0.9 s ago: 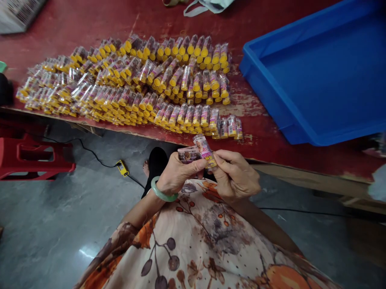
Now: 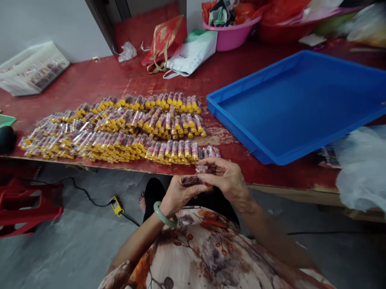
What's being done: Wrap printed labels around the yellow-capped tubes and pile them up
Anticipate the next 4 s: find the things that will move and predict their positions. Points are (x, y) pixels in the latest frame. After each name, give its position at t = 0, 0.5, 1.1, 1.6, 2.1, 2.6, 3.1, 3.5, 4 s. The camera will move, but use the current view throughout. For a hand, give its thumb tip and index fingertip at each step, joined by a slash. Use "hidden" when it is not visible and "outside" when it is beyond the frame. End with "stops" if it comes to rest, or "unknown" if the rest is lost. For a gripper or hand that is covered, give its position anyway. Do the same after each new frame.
yellow-capped tube with printed label: (204, 169) (192, 117) hidden hidden hidden hidden hidden hidden hidden
bunch of printed label sleeves: (190, 181) (157, 170) (161, 168) (163, 165) (166, 158) (242, 166) (279, 170) (311, 177) (303, 180)
left hand: (209, 186)/(206, 189) (166, 162)/(169, 166) (166, 160)/(171, 160) (171, 158)/(174, 158) (168, 157)/(172, 153) (240, 147)/(247, 162) (285, 154)/(295, 183) (308, 149)/(335, 180) (304, 159)/(323, 173)
right hand: (200, 172)/(201, 162) (186, 107)/(192, 109) (177, 111)/(180, 109) (190, 126)/(182, 124) (188, 123)/(185, 125) (250, 163)/(253, 166) (287, 170)/(295, 174) (331, 176)/(340, 173) (354, 161)/(360, 158)

